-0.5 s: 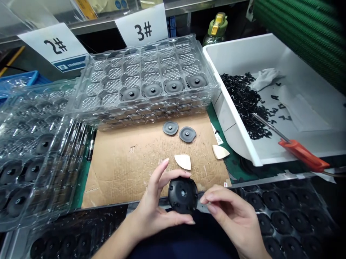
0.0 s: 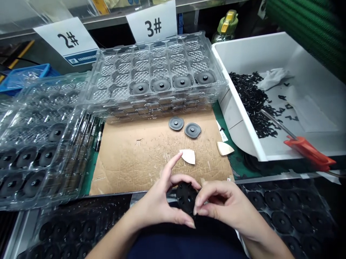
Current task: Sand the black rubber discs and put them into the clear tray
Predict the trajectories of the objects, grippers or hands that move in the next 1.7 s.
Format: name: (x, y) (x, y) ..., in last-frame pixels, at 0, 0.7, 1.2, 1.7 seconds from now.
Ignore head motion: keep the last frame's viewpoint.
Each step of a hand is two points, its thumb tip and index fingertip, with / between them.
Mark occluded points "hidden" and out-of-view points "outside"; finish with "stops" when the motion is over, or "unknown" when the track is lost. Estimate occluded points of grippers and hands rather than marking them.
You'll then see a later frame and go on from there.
left hand: (196, 234)/(180, 155) (195, 232)/(182, 159) (193, 229)/(182, 159) (188, 233)/(177, 159)

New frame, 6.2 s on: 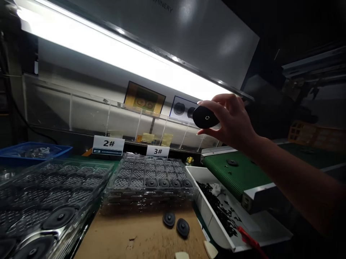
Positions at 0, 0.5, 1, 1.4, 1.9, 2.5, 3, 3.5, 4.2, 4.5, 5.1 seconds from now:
black rubber disc: (206, 117) (177, 223) outside outside outside outside outside outside outside outside outside
cream wedge-shaped sanding sponge: (182, 255) (182, 255) (182, 255) (186, 253) (173, 238) outside (170, 248) (166, 244) outside outside outside
right hand: (197, 129)/(202, 105) (184, 223)/(166, 216) outside outside/(185, 244) (178, 244)/(171, 234) outside (182, 255)/(172, 252) (175, 245)/(167, 241) outside outside/(163, 258) outside/(162, 254)

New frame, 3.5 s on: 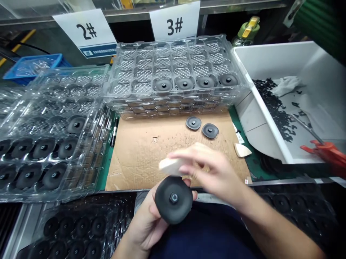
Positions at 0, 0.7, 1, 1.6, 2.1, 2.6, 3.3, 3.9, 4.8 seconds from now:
black rubber disc: (174, 199) (162, 177) (159, 177) (155, 184) (166, 189) (169, 189) (166, 195) (158, 184) (162, 188)
cream wedge-shaped sanding sponge: (171, 165) (186, 155) (182, 166) (158, 202) (168, 163) (160, 159) (151, 177) (179, 175) (169, 177)
left hand: (162, 206)/(175, 175) (149, 181)/(161, 166) (150, 181)/(157, 163) (156, 194)/(154, 161) (162, 186)/(162, 163) (162, 194)/(171, 171) (156, 194)/(171, 182) (138, 190)/(156, 166) (149, 191)/(159, 167)
right hand: (183, 172)/(170, 166) (188, 162)/(184, 154) (184, 167)/(177, 159) (166, 204)/(151, 193) (185, 186)/(166, 177) (172, 170)/(157, 162) (167, 190)/(145, 188) (186, 175)/(178, 171) (182, 189)/(165, 182)

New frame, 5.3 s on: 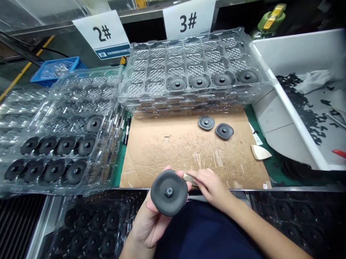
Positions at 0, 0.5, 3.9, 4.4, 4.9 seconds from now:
black rubber disc: (169, 193) (175, 192) (132, 232) outside outside
cream wedge-shaped sanding sponge: (189, 178) (180, 174) (194, 164) stops
left hand: (153, 198)/(166, 171) (168, 192)/(173, 170) (115, 239)/(144, 213) outside outside
right hand: (199, 178)/(189, 170) (191, 180)/(172, 175) unknown

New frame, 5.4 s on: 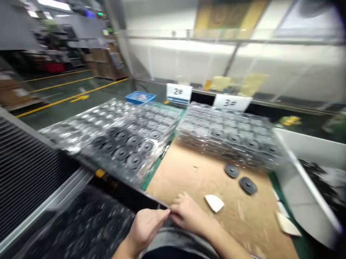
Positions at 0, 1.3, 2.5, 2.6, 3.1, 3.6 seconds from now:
black rubber disc: hidden hidden (218, 182) (217, 187) (226, 211) (219, 220)
left hand: (162, 222)/(170, 215) (215, 153)/(230, 159) (207, 164)/(220, 164) (202, 168)/(215, 165) (202, 183)/(213, 175) (210, 202)/(221, 206)

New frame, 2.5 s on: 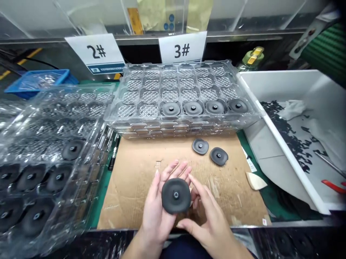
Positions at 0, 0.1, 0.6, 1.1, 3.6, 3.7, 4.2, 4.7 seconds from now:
black rubber disc: (176, 196) (174, 207) (189, 242) (183, 258) hidden outside outside outside
cream wedge-shaped sanding sponge: (188, 194) (188, 194) (188, 194) (188, 194) (178, 224) (198, 195) (171, 258) outside
left hand: (159, 170)/(176, 161) (150, 183)/(169, 168) (146, 222)/(165, 193) (165, 243)/(187, 223) unknown
right hand: (181, 219)/(190, 179) (181, 239)/(192, 189) (187, 256)/(187, 214) (193, 257)/(172, 232) outside/(181, 255) (206, 213)/(191, 198) outside outside

